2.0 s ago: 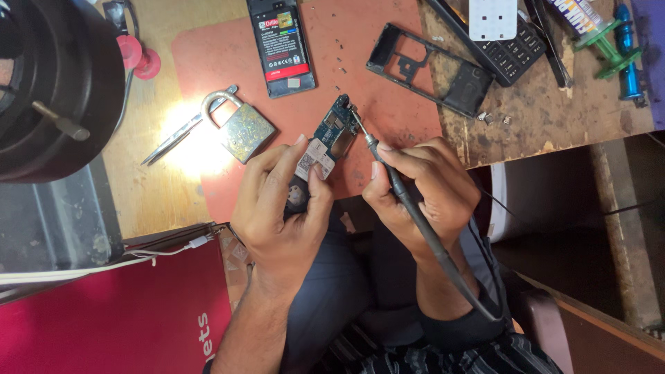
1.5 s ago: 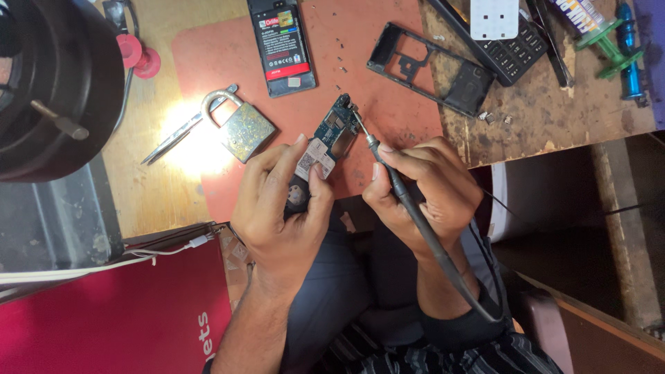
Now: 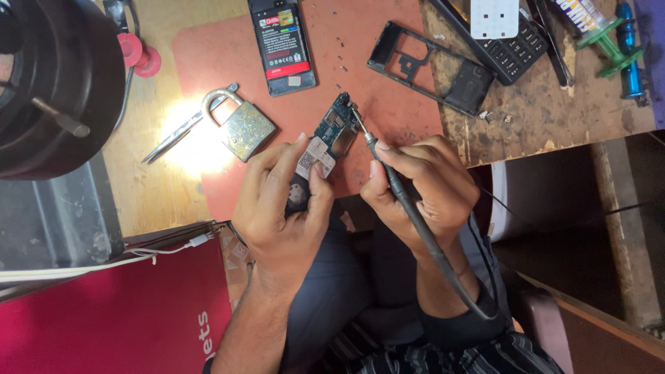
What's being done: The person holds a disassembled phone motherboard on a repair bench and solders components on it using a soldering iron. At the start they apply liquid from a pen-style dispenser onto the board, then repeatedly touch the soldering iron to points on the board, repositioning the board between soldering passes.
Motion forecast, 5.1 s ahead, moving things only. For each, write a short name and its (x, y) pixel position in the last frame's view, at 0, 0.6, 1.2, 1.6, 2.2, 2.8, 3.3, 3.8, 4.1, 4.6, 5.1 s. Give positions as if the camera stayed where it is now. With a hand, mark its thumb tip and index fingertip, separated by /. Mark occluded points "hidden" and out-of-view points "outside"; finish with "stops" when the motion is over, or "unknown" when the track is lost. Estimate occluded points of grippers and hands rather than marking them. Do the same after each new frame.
left hand: (313, 165)/(299, 137) (313, 165)/(299, 137) (313, 165)/(299, 137) (313, 165)/(299, 137) (312, 165)/(298, 137) (313, 164)/(298, 137) (314, 164)/(297, 136) (313, 166)/(297, 136) (312, 165)/(297, 134) (325, 159)/(295, 126) (325, 158)/(296, 125)

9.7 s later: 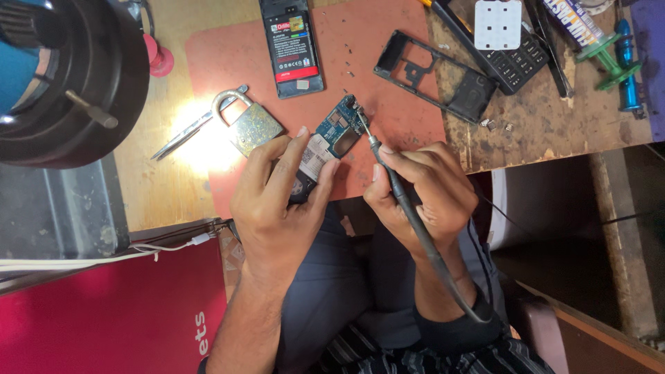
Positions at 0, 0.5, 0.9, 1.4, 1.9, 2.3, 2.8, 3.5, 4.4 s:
blue phone motherboard with white label: (321, 149) (322, 148) (320, 148) (332, 129) (354, 153) (359, 143) (339, 179) (238, 179) (377, 105)
soldering iron with black handle: (403, 201) (411, 203) (423, 201) (391, 193) (425, 178) (445, 166) (480, 194) (371, 175) (436, 215)
right hand: (377, 158)/(387, 147) (385, 161)/(395, 147) (400, 158)/(408, 146) (327, 211)/(375, 157) (404, 178)/(403, 149) (418, 156)/(431, 133) (456, 171)/(461, 150) (355, 159)/(344, 116) (388, 190)/(390, 176)

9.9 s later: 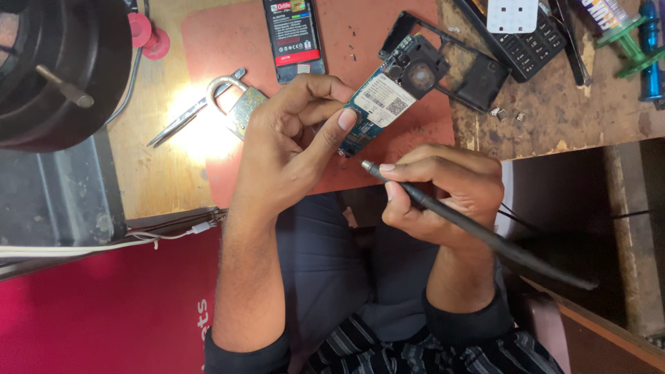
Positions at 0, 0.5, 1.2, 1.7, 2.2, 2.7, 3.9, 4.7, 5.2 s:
blue phone motherboard with white label: (386, 97) (341, 73) (333, 80) (297, 104) (302, 137) (303, 153) (314, 167) stops
soldering iron with black handle: (444, 210) (499, 208) (515, 218) (585, 180) (586, 188) (580, 230) (407, 230) (399, 231) (401, 231)
left hand: (349, 116)/(345, 98) (318, 99)/(296, 67) (325, 106)/(312, 76) (312, 135)/(236, 64) (325, 139)/(264, 109) (317, 156)/(269, 128) (333, 168)/(282, 165) stops
right hand: (389, 179)/(390, 166) (445, 161)/(449, 154) (463, 187)/(462, 165) (583, 153)/(573, 151) (595, 171)/(594, 169) (574, 181)/(576, 164) (390, 180)/(398, 167) (380, 183)/(389, 174) (380, 180)/(391, 173)

